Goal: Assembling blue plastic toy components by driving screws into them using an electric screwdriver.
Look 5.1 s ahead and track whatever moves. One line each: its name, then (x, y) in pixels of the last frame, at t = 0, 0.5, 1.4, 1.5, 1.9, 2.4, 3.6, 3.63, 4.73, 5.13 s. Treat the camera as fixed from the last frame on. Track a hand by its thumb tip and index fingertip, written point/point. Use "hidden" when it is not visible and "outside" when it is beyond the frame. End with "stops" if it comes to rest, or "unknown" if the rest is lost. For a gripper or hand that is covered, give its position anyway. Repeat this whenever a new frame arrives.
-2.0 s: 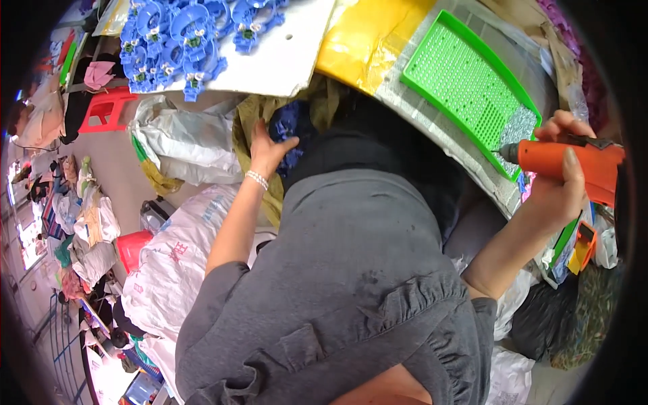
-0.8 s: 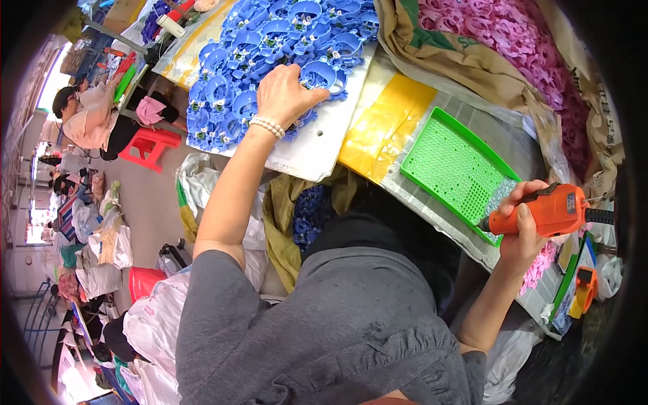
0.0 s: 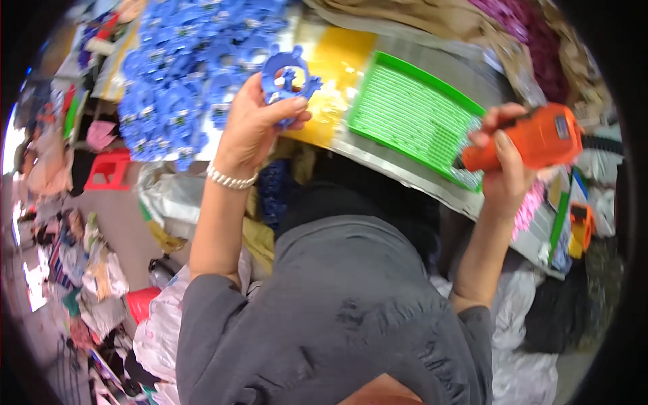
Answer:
orange electric screwdriver: (526, 142) (521, 106) (505, 102) (505, 101) (531, 135) (501, 207) (515, 122) (513, 120) (521, 122) (503, 196)
blue plastic toy shell: (287, 83) (365, 167) (387, 178) (387, 176) (389, 173) (391, 168) (396, 186) (398, 187) (402, 184) (408, 181)
left hand: (304, 98)/(291, 81) (375, 189)/(378, 169) (393, 200)/(395, 169) (393, 199)/(395, 169) (396, 200)/(396, 172) (400, 195)/(399, 168) (402, 207)/(403, 182) (403, 208)/(403, 183) (404, 208)/(406, 183) (411, 207)/(411, 183)
right hand: (500, 134)/(503, 109) (497, 96)/(492, 82) (496, 91)/(479, 82) (498, 91)/(480, 82) (562, 155)/(513, 97) (542, 276)/(499, 165) (526, 129)/(493, 95) (515, 120)/(488, 93) (533, 121)/(496, 90) (553, 268)/(499, 140)

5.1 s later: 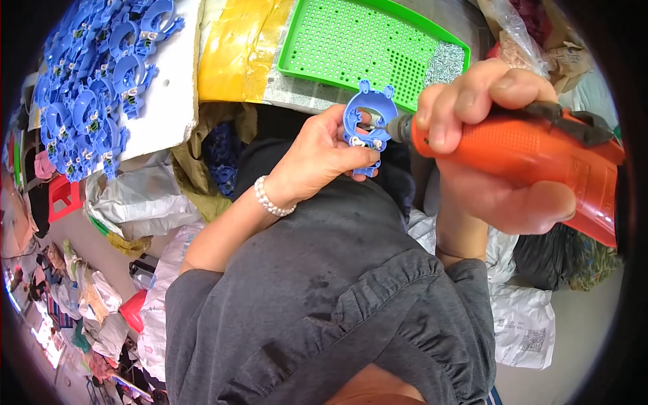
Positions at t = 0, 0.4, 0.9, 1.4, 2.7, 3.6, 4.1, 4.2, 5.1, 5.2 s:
orange electric screwdriver: (518, 160) (498, 164) (490, 180) (521, 188) (515, 141) (513, 136) (540, 104) (530, 85) (488, 40) (488, 40)
blue plastic toy shell: (369, 125) (368, 125) (363, 117) (338, 137) hidden hidden hidden hidden hidden hidden
blue plastic toy shell: (129, 80) (129, 80) (129, 80) (129, 80) (129, 77) (153, 86) (146, 91) (159, 86) (336, 126) (339, 126)
left hand: (377, 155)/(373, 125) (378, 157)/(376, 129) (381, 146)/(370, 119) (338, 168)/(336, 128) (152, 85)/(113, 80) (166, 96)/(131, 83) (162, 93)/(127, 79) (186, 97)/(159, 69) (346, 165)/(343, 113) (347, 163)/(342, 114)
right hand: (573, 261)/(517, 78) (539, 238)/(466, 90) (507, 255)/(455, 110) (562, 270)/(535, 125) (530, 176)/(479, 86) (528, 162)/(480, 81) (534, 105)/(497, 53) (521, 82)/(486, 41) (474, 22)/(453, 10) (474, 23)/(454, 10)

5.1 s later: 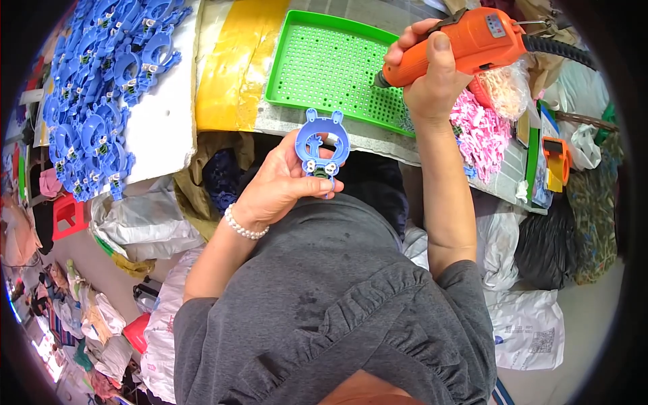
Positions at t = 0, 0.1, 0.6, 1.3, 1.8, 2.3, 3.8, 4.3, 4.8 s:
orange electric screwdriver: (456, 49) (455, 49) (467, 52) (466, 175) (455, 165) (459, 187) (476, 162) (490, 89) (462, 53)
blue plastic toy shell: (322, 149) (325, 149) (328, 145) (332, 148) (335, 149) (337, 156) (334, 151) (344, 145) (352, 147)
left hand: (333, 184)/(329, 137) (334, 182)/(329, 137) (338, 175)/(330, 138) (342, 171)/(335, 136) (346, 170)/(336, 132) (348, 175)/(340, 139) (343, 173)/(336, 137) (346, 174)/(343, 142) (353, 179)/(349, 145)
right hand: (438, 34)/(421, 25) (438, 35)/(422, 26) (456, 40)/(431, 26) (510, 236)/(423, 106) (475, 206)/(401, 106) (456, 214)/(400, 114) (552, 251)/(474, 94) (530, 104)/(459, 36) (452, 46)/(421, 28)

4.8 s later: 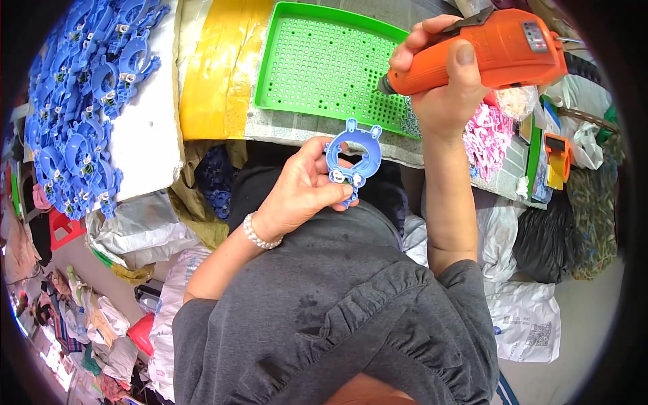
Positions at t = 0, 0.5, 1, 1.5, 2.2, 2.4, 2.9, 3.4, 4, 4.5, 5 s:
orange electric screwdriver: (476, 57) (469, 57) (511, 113) (471, 202) (465, 203) (460, 218) (498, 184) (481, 126) (497, 100) (492, 96) (496, 103)
blue plastic toy shell: (352, 160) (356, 158) (362, 150) (362, 147) (361, 147) (360, 142) (333, 166) hidden hidden hidden hidden
left hand: (352, 186)/(347, 147) (354, 185)/(353, 151) (362, 178)/(360, 149) (362, 176)/(360, 154) (372, 171)/(363, 148) (368, 169)/(362, 147) (328, 190)/(325, 156) (220, 190)/(193, 177) (113, 193)/(97, 195) (96, 146)/(74, 167) (91, 151)/(66, 164)
right hand: (466, 50)/(429, 23) (458, 51)/(423, 28) (569, 167)/(493, 45) (516, 275)/(453, 133) (495, 271)/(430, 120) (474, 294)/(429, 152) (560, 264)/(524, 100) (533, 164)/(473, 60) (499, 95)/(468, 45) (491, 95)/(464, 48) (493, 102)/(470, 52)

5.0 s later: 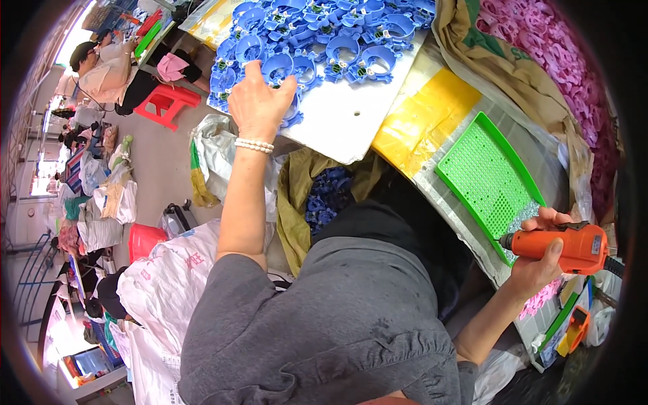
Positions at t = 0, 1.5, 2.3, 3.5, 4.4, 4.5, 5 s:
orange electric screwdriver: (560, 246) (566, 245) (568, 192) (571, 218) (536, 262) (536, 260) (530, 270)
blue plastic toy shell: (277, 73) (426, 167) (450, 217) (455, 213) (461, 216) stops
left hand: (291, 80)/(257, 66) (423, 197)/(428, 152) (445, 241)/(452, 213) (449, 236)/(453, 210) (455, 239)/(456, 211) (455, 240)/(457, 213) (456, 244)/(456, 218)
right hand: (559, 242)/(561, 211) (562, 236)/(564, 207) (564, 176)/(557, 165) (593, 213)/(575, 185) (551, 300)/(532, 210) (549, 296)/(530, 210) (530, 279)/(510, 216)

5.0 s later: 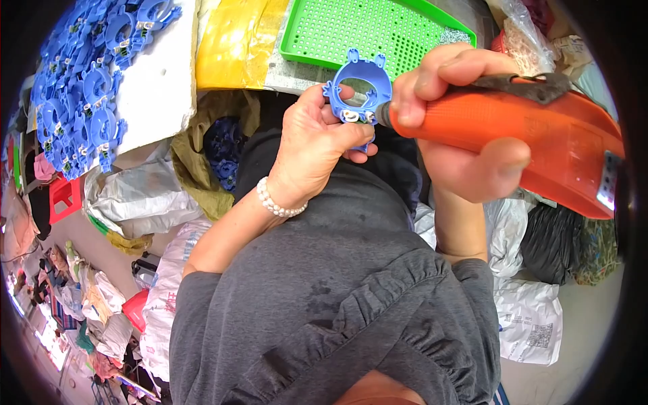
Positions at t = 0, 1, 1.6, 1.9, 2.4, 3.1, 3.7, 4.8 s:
orange electric screwdriver: (508, 132) (492, 11) (505, 15) (527, 68) (499, 119) (494, 137) (513, 143) (518, 84)
blue plastic toy shell: (360, 95) (377, 118) (376, 114) (380, 108) (379, 103) (379, 106) (379, 130) hidden
left hand: (371, 127)/(353, 97) (375, 145)/(371, 114) (374, 141)/(371, 116) (378, 136)/(377, 115) (380, 134)/(379, 118) (386, 138)/(386, 122) (373, 157)/(371, 135) (118, 152)/(94, 159)
right hand: (522, 155)/(419, 53) outside (536, 16)/outside (613, 168)/outside (576, 240)/(484, 33) (539, 222)/(463, 71) (585, 237)/(533, 72) (540, 105)/(486, 31)

